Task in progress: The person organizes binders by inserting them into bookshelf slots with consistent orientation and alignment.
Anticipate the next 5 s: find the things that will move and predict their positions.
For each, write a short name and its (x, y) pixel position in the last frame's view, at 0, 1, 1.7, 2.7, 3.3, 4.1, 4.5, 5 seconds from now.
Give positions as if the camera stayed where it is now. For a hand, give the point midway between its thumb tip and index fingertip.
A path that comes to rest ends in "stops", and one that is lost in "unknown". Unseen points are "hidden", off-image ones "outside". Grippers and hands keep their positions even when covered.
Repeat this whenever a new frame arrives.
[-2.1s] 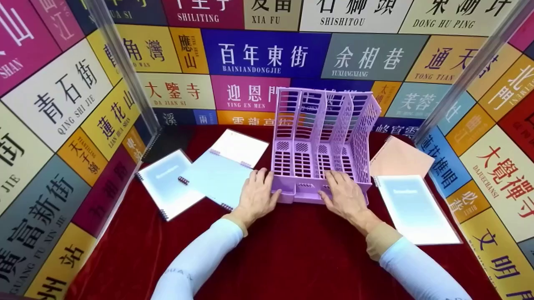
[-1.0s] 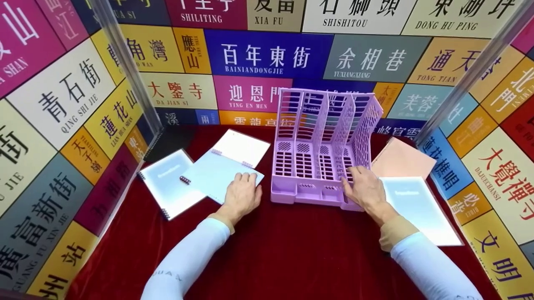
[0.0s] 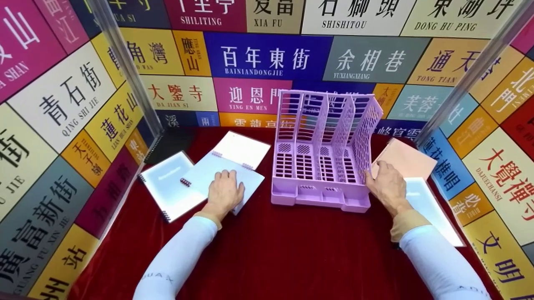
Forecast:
left hand: (244, 177) (222, 179) (203, 180) (196, 178) (195, 176) (197, 173) (196, 166) (205, 165)

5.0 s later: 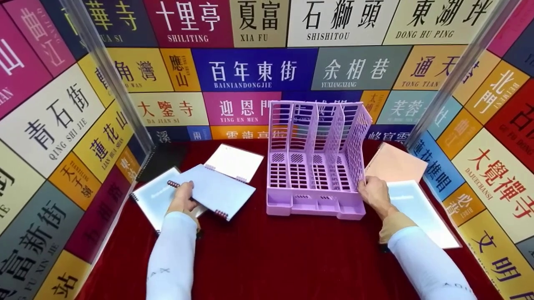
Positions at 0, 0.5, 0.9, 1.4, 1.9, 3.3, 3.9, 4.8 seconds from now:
solid light blue ring binder: (213, 191) (207, 184) (208, 178) (219, 168) (223, 163) (251, 147) (261, 141) (265, 135)
left hand: (198, 180) (194, 171) (194, 162) (206, 151) (214, 146) (249, 141) (260, 133) (266, 131)

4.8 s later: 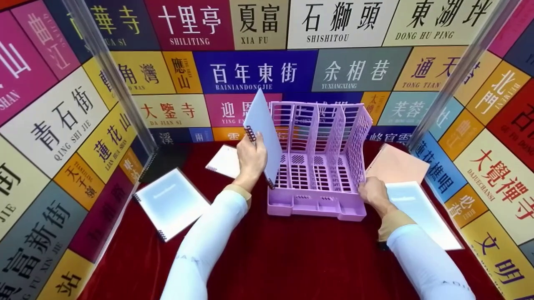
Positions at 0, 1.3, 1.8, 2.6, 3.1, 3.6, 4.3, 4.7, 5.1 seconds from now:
solid light blue ring binder: (264, 136) (272, 133) (274, 138) (277, 141) stops
left hand: (266, 132) (275, 132) (276, 135) (279, 143) (279, 153) (280, 151) (280, 150) (280, 158) (276, 163)

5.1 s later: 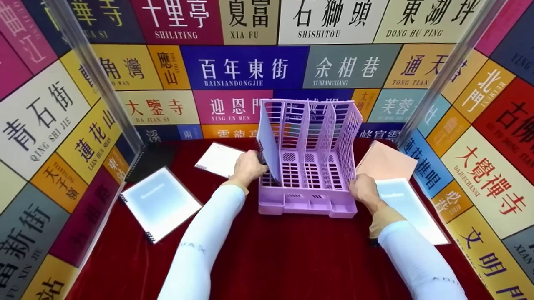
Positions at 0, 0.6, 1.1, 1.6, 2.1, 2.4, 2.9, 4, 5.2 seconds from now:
left hand: (267, 161) (257, 161) (248, 164) (241, 168) (233, 173) (227, 175) (218, 176) (202, 180) (178, 197)

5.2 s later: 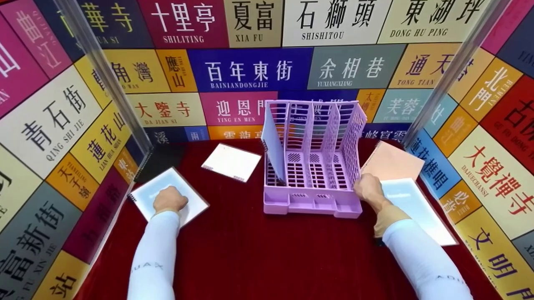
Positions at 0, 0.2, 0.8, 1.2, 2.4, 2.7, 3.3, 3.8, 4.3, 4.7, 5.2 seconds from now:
translucent blue-white gradient binder: (169, 200) (169, 200) (169, 200) (169, 200) (169, 200) (168, 200) (168, 199) (170, 196) (170, 195) (171, 194) (172, 185)
left hand: (186, 197) (183, 199) (173, 201) (168, 202) (158, 203) (161, 205) (165, 206) (165, 201) unknown

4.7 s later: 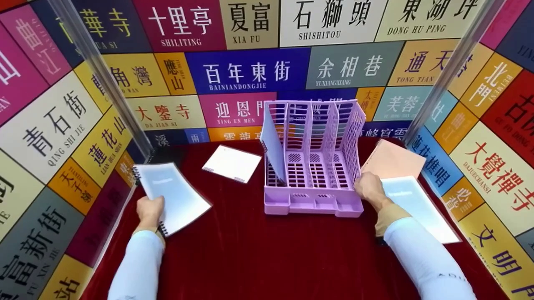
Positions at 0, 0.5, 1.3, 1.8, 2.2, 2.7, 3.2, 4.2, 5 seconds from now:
translucent blue-white gradient binder: (172, 197) (173, 188) (174, 178) (181, 175) (186, 172) (191, 164) (197, 156) (210, 141) (235, 143)
left hand: (165, 195) (168, 185) (174, 177) (182, 174) (187, 172) (195, 166) (202, 159) (218, 147) (241, 147)

